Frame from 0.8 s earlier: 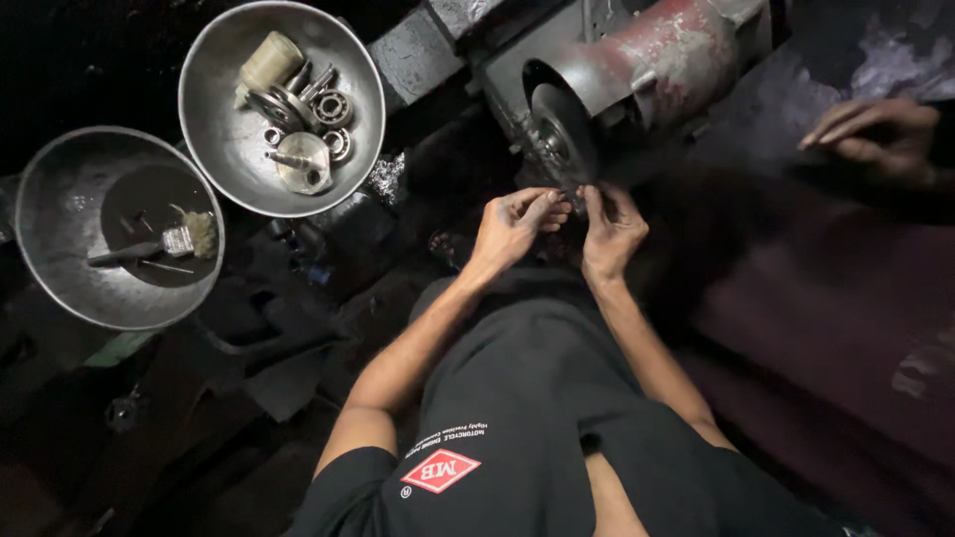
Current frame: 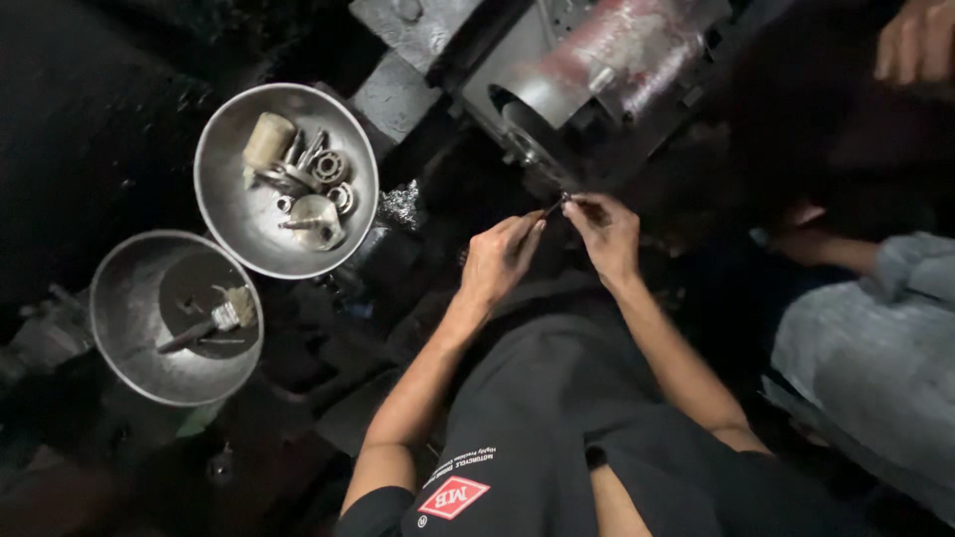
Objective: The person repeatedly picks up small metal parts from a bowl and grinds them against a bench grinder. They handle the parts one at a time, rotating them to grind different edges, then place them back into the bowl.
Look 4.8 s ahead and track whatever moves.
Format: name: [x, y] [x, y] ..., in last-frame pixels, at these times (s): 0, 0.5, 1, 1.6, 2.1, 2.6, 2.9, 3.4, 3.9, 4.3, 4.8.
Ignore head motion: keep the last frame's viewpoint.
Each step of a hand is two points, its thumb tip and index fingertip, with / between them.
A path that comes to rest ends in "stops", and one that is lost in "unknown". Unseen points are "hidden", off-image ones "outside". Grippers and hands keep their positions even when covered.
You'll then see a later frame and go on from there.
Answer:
small thin metal pin: [555, 204] [569, 195] [564, 193] [562, 197] [566, 187] [555, 190] [560, 187] [557, 199] [573, 184] [562, 187] [566, 190]
left hand: [540, 226]/[539, 212] [546, 211]/[561, 204] [543, 209]/[559, 201] [542, 214]/[547, 212] [539, 193]/[560, 193] [535, 201]/[550, 193] [540, 200]/[555, 192] [534, 222]/[536, 212] [542, 196]/[563, 195] stops
right hand: [571, 207]/[574, 198] [587, 185]/[591, 177] [584, 187]/[589, 182] [581, 193]/[582, 187] [580, 174]/[584, 168] [573, 179]/[574, 175] [574, 178]/[576, 176] [568, 198]/[572, 188] [582, 176]/[585, 167] [577, 179]/[581, 171] [577, 185]/[582, 181]

